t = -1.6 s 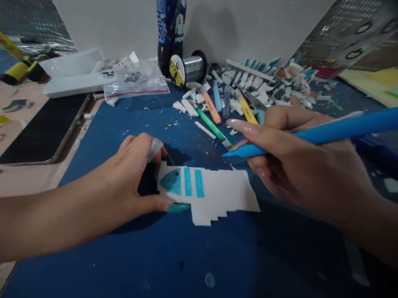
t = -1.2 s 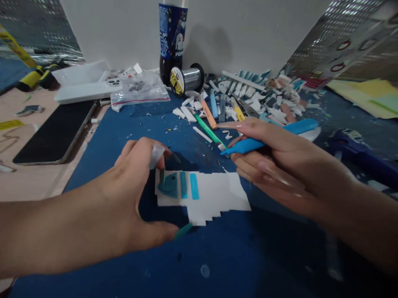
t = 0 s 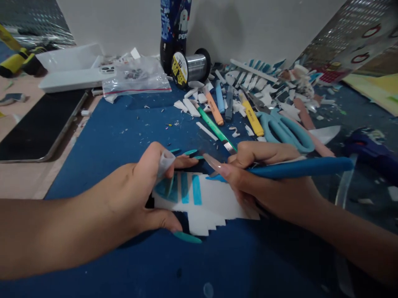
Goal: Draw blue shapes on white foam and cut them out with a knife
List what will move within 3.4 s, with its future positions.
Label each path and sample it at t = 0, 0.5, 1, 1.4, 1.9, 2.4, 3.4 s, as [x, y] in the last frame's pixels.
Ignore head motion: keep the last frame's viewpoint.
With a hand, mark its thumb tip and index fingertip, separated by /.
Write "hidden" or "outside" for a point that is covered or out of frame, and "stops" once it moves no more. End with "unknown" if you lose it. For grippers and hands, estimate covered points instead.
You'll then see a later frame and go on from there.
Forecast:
blue marker pen: [283, 170] [281, 171] [282, 173] [284, 177] [286, 180] [286, 183] [284, 173]
left hand: [187, 218]/[162, 180] [183, 212]/[162, 180] [181, 203]/[164, 182] [181, 209]/[164, 181] [181, 215]/[167, 182] stops
right hand: [214, 163]/[250, 190] [212, 164]/[244, 191] [213, 167]/[255, 191] [212, 174]/[258, 191] [214, 180]/[267, 188] [214, 184]/[269, 193] [215, 165]/[257, 187]

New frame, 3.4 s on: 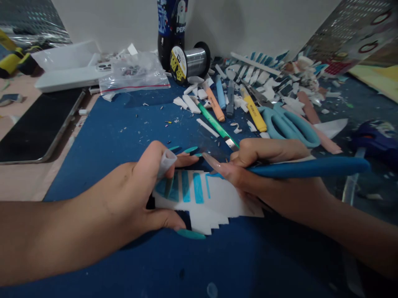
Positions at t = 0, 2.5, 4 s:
blue marker pen: [291, 170] [295, 184] [293, 170]
right hand: [217, 162]/[261, 184] [216, 189]/[273, 191] [218, 161]/[267, 185]

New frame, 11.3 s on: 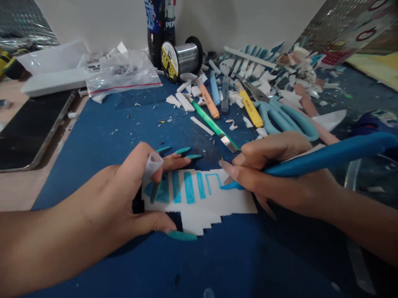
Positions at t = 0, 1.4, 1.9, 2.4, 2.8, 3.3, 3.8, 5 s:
blue marker pen: [314, 161] [299, 163] [295, 164] [304, 156] [302, 164] [305, 165] [304, 161] [301, 165]
right hand: [225, 167]/[292, 171] [217, 166]/[274, 180] [215, 169]/[269, 179] [222, 157]/[279, 172] [222, 165]/[278, 178] [222, 176]/[284, 182] [223, 166]/[283, 177] [220, 162]/[276, 178]

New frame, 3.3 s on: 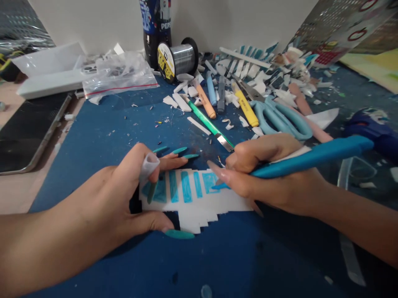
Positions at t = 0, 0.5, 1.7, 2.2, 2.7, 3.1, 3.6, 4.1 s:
blue marker pen: [296, 163] [296, 159] [293, 163] [295, 158] [282, 155] [283, 156] [296, 151] [295, 151]
left hand: [182, 212]/[148, 183] [176, 209]/[149, 182] [180, 213]/[150, 181] [178, 213]/[147, 183] [180, 211]/[148, 184] [178, 211]/[151, 181] [183, 218]/[151, 184] [187, 231]/[149, 185]
right hand: [218, 174]/[278, 179] [220, 165]/[276, 175] [216, 161]/[270, 176] [220, 161]/[279, 172] [213, 159]/[266, 171] [212, 156]/[262, 172] [219, 154]/[273, 166] [217, 152]/[269, 171]

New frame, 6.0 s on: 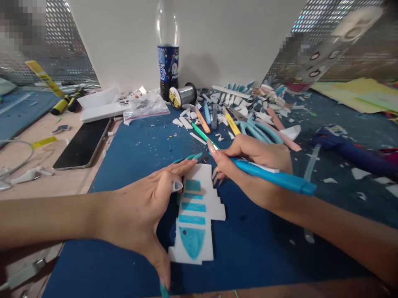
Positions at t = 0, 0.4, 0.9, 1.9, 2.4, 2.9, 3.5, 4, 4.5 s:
blue marker pen: [269, 175] [262, 144] [257, 153] [234, 157] [234, 158] [236, 158] [241, 159] [246, 157] [249, 156]
white foam piece with blue fish drawing: [197, 214] [204, 210] [199, 206] [199, 205] [200, 206] stops
translucent marker cap: [177, 185] [178, 177] [176, 178] stops
left hand: outside/[202, 177] [174, 295]/[196, 167] [182, 273]/[191, 166] [189, 278]/[185, 179] [189, 272]/[186, 177] [183, 272]/[186, 175] [188, 276]/[190, 175] [185, 274]/[191, 176] [181, 273]/[189, 174]
right hand: [213, 152]/[230, 170] [212, 137]/[237, 159] [212, 141]/[228, 162] [195, 160]/[222, 169] [197, 161]/[225, 166] [198, 161]/[226, 168] [203, 162]/[231, 166] [206, 160]/[235, 167] [210, 161]/[238, 166]

